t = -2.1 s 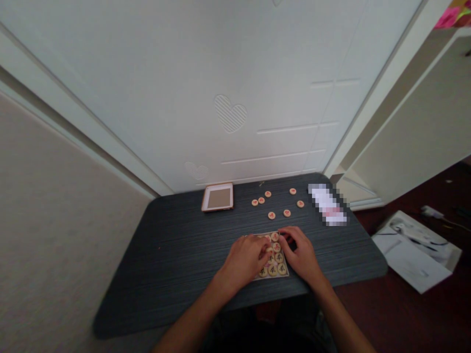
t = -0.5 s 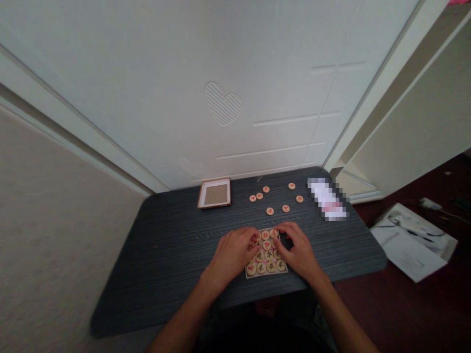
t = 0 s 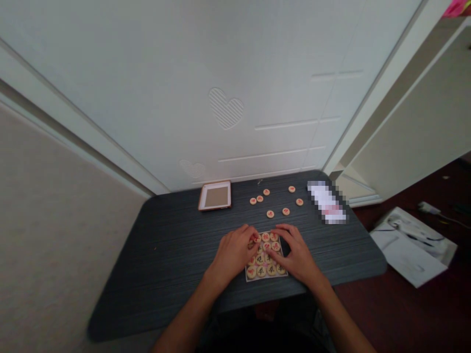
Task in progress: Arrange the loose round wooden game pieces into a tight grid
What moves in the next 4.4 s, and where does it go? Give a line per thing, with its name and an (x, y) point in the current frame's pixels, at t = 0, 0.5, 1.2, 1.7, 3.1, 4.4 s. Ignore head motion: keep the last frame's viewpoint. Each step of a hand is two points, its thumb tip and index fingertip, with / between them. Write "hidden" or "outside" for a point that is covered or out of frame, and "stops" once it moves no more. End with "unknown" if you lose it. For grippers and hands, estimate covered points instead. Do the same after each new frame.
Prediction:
round wooden game piece: (253, 201) (253, 201) (250, 204) (259, 228) (258, 250) (258, 248)
left hand: (257, 243)/(258, 240) (251, 233)/(252, 232) (252, 206)/(251, 204) (262, 229)/(258, 228) (245, 249)/(247, 245) (249, 258)/(253, 250)
right hand: (272, 251)/(272, 233) (275, 245)/(274, 232) (285, 235)/(280, 231) (286, 236)/(282, 232) (262, 256)/(258, 254) (290, 243)/(287, 239)

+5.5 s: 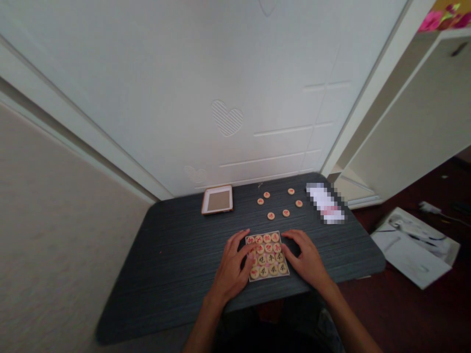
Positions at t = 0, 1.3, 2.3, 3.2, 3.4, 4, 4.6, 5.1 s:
round wooden game piece: (261, 201) (261, 201) (258, 202) (236, 247) stops
round wooden game piece: (291, 191) (291, 191) (290, 192) (293, 240) stops
round wooden game piece: (286, 213) (286, 213) (286, 213) (286, 213) (286, 213) (287, 214) (278, 254) (266, 269)
left hand: (251, 255)/(260, 246) (246, 251)/(256, 241) (261, 205)/(260, 202) (234, 252)/(236, 243) (234, 252)/(237, 241) (236, 253)/(237, 244) (259, 261)/(262, 256) (269, 270)/(275, 286)
right hand: (285, 246)/(283, 236) (287, 243)/(284, 234) (290, 195)/(288, 193) (297, 248)/(291, 239) (296, 248)/(291, 240) (286, 216)/(284, 214) (281, 266)/(275, 250) (273, 279)/(264, 270)

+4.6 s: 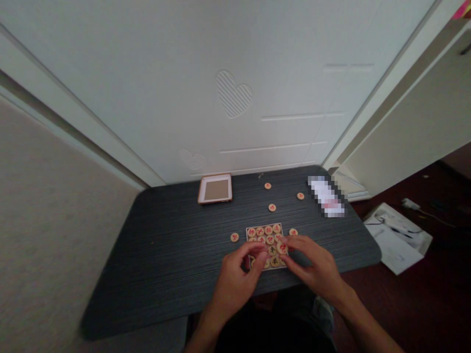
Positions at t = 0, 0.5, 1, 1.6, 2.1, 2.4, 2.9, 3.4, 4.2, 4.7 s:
round wooden game piece: (294, 232) (294, 232) (294, 232) (294, 232) (294, 232) (291, 232) (293, 232) (273, 262) (280, 253) (273, 250)
round wooden game piece: (283, 247) (270, 262) (274, 254) (261, 252) stops
left hand: (263, 254)/(265, 248) (274, 263)/(278, 279) (255, 263)/(259, 260) (253, 263)/(257, 255) (253, 264)/(256, 256) (251, 262)/(252, 250) (240, 254)/(244, 248) (282, 265)/(279, 265) (229, 242)/(230, 239) (229, 241)/(231, 235)
right hand: (286, 259)/(281, 243) (277, 272)/(269, 263) (278, 259)/(272, 255) (264, 251)/(265, 252) (267, 261)/(259, 255) (294, 239)/(290, 233) (295, 239)/(293, 230) (282, 278)/(275, 267) (284, 262)/(280, 256) (274, 260)/(273, 257)

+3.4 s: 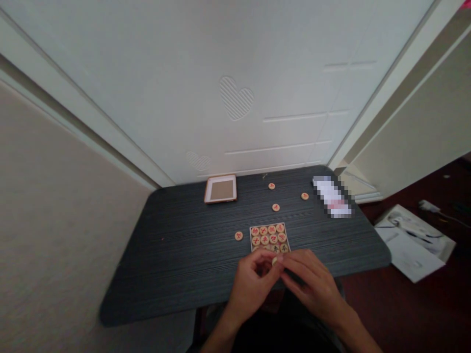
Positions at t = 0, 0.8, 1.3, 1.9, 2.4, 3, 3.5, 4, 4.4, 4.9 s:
round wooden game piece: (238, 236) (238, 236) (238, 236) (239, 236) (236, 237) (277, 250) (288, 245) (284, 248) stops
round wooden game piece: (276, 261) (284, 252) (276, 250) stops
left hand: (284, 263)/(282, 263) (233, 240)/(234, 238) (234, 239)/(235, 234) (240, 241)/(238, 231) (239, 241)/(236, 235) (273, 251)/(278, 247) (241, 240)/(241, 236) (250, 250)/(251, 242) (249, 250)/(251, 242) (255, 225)/(256, 227)
right hand: (285, 276)/(276, 264) (287, 261)/(283, 255) (277, 259)/(277, 256) (283, 257)/(277, 253) (295, 257)/(284, 252) (280, 258)/(276, 248) (293, 248)/(290, 244) (288, 247)/(285, 248) (287, 246)/(287, 248) (304, 238)/(303, 238)

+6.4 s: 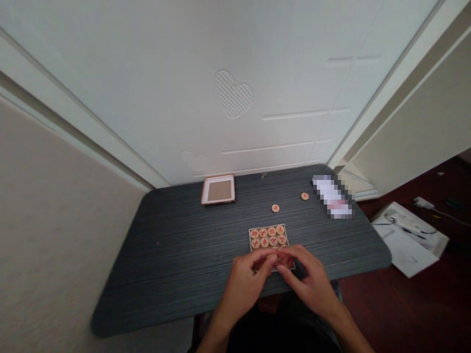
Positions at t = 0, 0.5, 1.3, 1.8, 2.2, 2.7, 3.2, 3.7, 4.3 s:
round wooden game piece: (276, 258) (280, 265) (286, 258) (270, 264) stops
round wooden game piece: (305, 196) (305, 196) (305, 196) (305, 196) (305, 196) (305, 196) (304, 217) (304, 244) (281, 264)
left hand: (275, 259)/(282, 254) (273, 264)/(278, 244) (258, 256)/(254, 236) (251, 261)/(254, 245) (253, 263)/(256, 249) (263, 273)/(271, 271) (250, 260)/(255, 256) (248, 259)/(253, 256) (278, 277)/(280, 261)
right hand: (282, 269)/(277, 254) (279, 271)/(276, 264) (290, 261)/(285, 255) (275, 265)/(272, 265) (272, 265)/(270, 267) (303, 224)/(303, 218) (302, 211)/(297, 207) (303, 246)/(299, 241) (283, 262)/(279, 263)

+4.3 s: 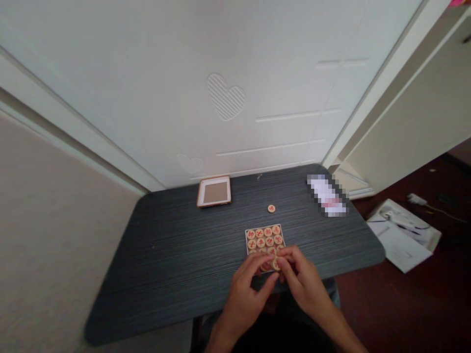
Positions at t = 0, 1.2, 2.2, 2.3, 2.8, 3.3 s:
round wooden game piece: (272, 208) (272, 208) (285, 215) (287, 217) (300, 244) (276, 265)
left hand: (275, 277)/(276, 261) (259, 268)/(265, 261) (256, 264)/(260, 253) (256, 263)/(259, 253) (254, 263)/(257, 256) (271, 273)/(273, 266)
right hand: (279, 262)/(275, 263) (277, 264)/(277, 268) (286, 219)/(281, 212) (288, 221)/(284, 216) (299, 246)/(297, 239) (278, 273)/(273, 264)

